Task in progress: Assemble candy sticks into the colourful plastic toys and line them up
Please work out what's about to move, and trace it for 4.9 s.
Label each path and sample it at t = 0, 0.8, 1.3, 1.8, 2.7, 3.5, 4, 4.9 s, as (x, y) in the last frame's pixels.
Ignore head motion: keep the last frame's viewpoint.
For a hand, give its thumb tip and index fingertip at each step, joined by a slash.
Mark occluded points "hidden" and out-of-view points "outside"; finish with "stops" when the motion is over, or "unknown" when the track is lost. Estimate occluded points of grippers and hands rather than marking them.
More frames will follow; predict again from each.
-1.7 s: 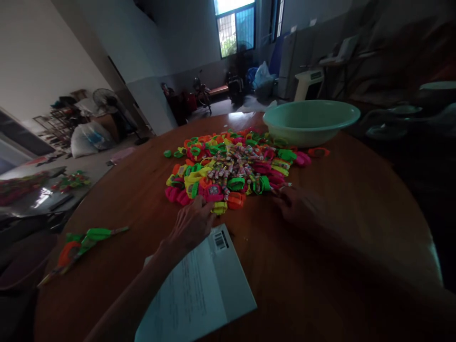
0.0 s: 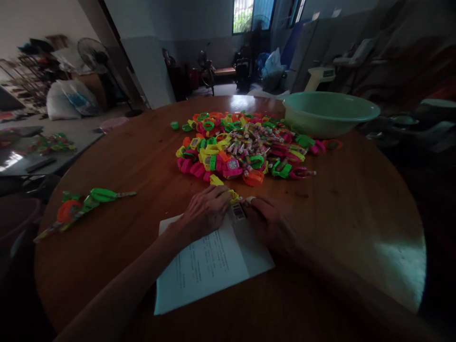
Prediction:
yellow plastic toy watch: (233, 196) (233, 195) (210, 192) (49, 248) stops
wrapped candy stick: (247, 200) (242, 200) (223, 197) (83, 240) stops
orange plastic toy watch: (254, 178) (254, 178) (254, 178) (253, 187) (212, 203) (213, 203) (214, 203) (217, 205)
wrapped candy stick: hidden hidden hidden hidden (245, 176) (251, 202) (235, 201) (233, 202)
left hand: (230, 203)/(232, 204) (229, 203)/(233, 202) (210, 197)/(212, 200) (191, 206)/(193, 199) (213, 208)/(213, 201) (215, 208)/(215, 199) stops
right hand: (246, 208)/(245, 211) (249, 214)/(244, 212) (248, 189)/(251, 192) (261, 191)/(262, 191) (248, 177)/(249, 177) (268, 212)/(255, 208) (236, 208)/(234, 211) (228, 208)/(228, 212)

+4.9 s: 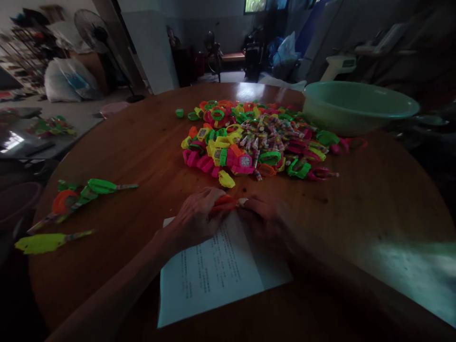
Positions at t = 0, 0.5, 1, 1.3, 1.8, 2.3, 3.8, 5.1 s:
orange plastic toy watch: (225, 203) (223, 203) (117, 205) (113, 205) stops
wrapped candy stick: (243, 201) (207, 200) (167, 198) (140, 196) stops
yellow plastic toy watch: (227, 180) (227, 180) (227, 180) (229, 183) (232, 195) (238, 198) hidden (134, 210)
wrapped candy stick: hidden hidden hidden (269, 194) (270, 196) (250, 198) hidden hidden
left hand: (225, 210)/(228, 201) (224, 206)/(227, 200) (188, 194)/(196, 178) (221, 183)/(230, 180) (224, 199)/(224, 200) (233, 204)/(237, 206) unknown
right hand: (240, 209)/(239, 213) (241, 218)/(241, 219) (258, 181)/(258, 183) (271, 198)/(276, 204) (282, 204)/(271, 204) (247, 206)/(246, 210) (257, 181)/(256, 183) (267, 189)/(266, 192)

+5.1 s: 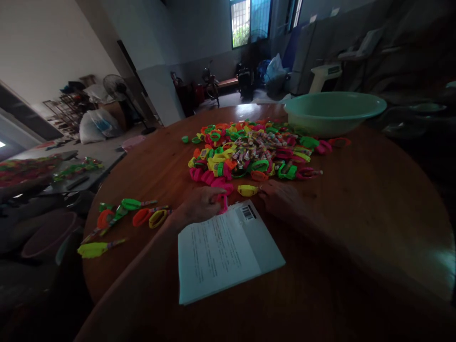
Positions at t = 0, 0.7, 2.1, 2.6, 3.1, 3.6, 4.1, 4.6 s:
pink plastic toy watch: (223, 202) (230, 205) (228, 204) (202, 201) (170, 198) stops
wrapped candy stick: hidden (242, 204) (237, 203) (205, 207) (166, 212) stops
yellow plastic toy watch: (247, 190) (246, 191) (246, 191) (246, 189) (234, 190) (234, 198) (236, 201) (236, 202)
wrapped candy stick: hidden (316, 171) (316, 171) (316, 171) (316, 171) (317, 170) (279, 194) (272, 203)
left hand: (216, 205)/(227, 195) (225, 201)/(218, 208) (223, 202)/(222, 209) unknown
right hand: (261, 192)/(262, 196) (245, 214)/(245, 217) (244, 223)/(243, 229) (251, 195)/(253, 193) (241, 208)/(243, 210) (317, 166)/(319, 177) (282, 200)/(284, 207) (273, 206)/(273, 211)

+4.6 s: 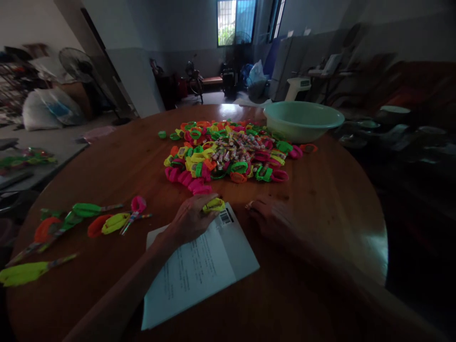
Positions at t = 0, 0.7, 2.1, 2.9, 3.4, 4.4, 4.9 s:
yellow plastic toy watch: (214, 205) (215, 205) hidden (112, 263) stops
wrapped candy stick: (250, 205) (230, 205) hidden hidden hidden (137, 241) (137, 241)
pink plastic toy watch: (202, 190) (202, 190) (202, 190) (203, 196) (204, 201) (203, 208) (207, 205)
wrapped candy stick: hidden hidden hidden (254, 205) (225, 201) (216, 207) (213, 209)
green plastic toy watch: hidden (259, 172) (257, 174) (255, 193) stops
green plastic toy watch: hidden (266, 174) hidden (262, 197) (265, 192) stops
left hand: (216, 211)/(217, 195) (217, 211)/(221, 201) (170, 206)/(174, 195) (197, 198)/(193, 202) (202, 202)/(203, 204) (204, 217)/(209, 213) (205, 215)/(212, 209)
right hand: (250, 209)/(250, 213) (234, 216)/(229, 215) (264, 167)/(263, 173) (266, 205)/(253, 204) (230, 208)/(224, 209) unknown

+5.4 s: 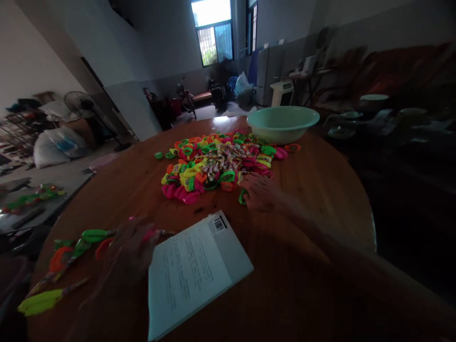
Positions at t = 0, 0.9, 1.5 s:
pink plastic toy watch: (148, 235) (138, 236) (138, 236)
green plastic toy watch: (243, 197) (214, 202) hidden
wrapped candy stick: hidden (234, 196) (223, 229)
left hand: (158, 232)/(157, 223) (215, 207)/(216, 199) unknown
right hand: (248, 196)/(244, 192) (233, 201)/(233, 207) (235, 245)/(224, 239)

